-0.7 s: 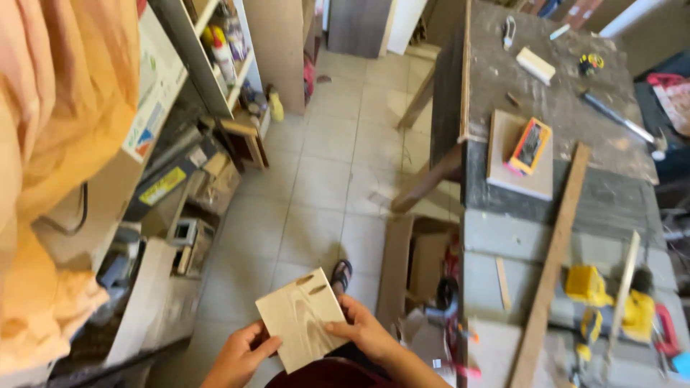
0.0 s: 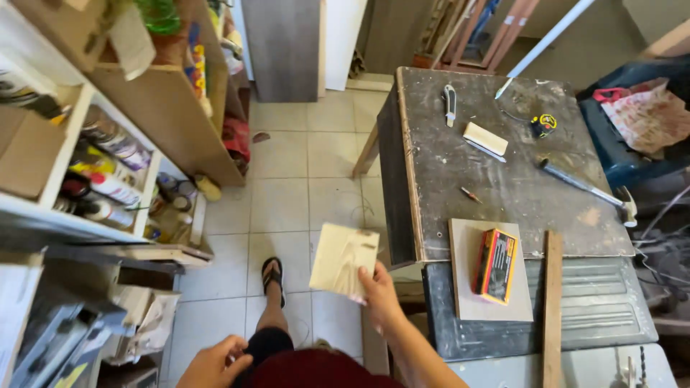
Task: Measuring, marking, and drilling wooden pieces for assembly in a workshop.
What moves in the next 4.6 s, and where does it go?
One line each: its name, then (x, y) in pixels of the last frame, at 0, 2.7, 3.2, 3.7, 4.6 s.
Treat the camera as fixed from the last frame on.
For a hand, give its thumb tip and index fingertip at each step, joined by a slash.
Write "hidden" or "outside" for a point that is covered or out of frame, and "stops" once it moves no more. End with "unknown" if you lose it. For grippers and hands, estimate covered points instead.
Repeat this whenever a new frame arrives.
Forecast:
square wooden piece with pocket holes: (344, 261) hidden hidden hidden (463, 110)
red tray of screws: hidden hidden (197, 57) (219, 61) (390, 78)
left hand: (248, 355)/(246, 347) (187, 78)/(192, 77) (187, 55)/(198, 63) (240, 69)/(242, 71) (372, 65)/(369, 77)

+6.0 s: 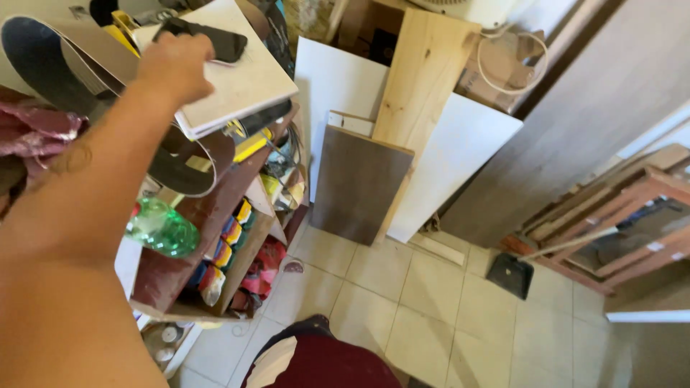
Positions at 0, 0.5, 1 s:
black smartphone: (205, 41) (214, 47) (212, 56)
left hand: (211, 91)/(213, 64) (183, 71)/(196, 21) (187, 75)/(199, 39)

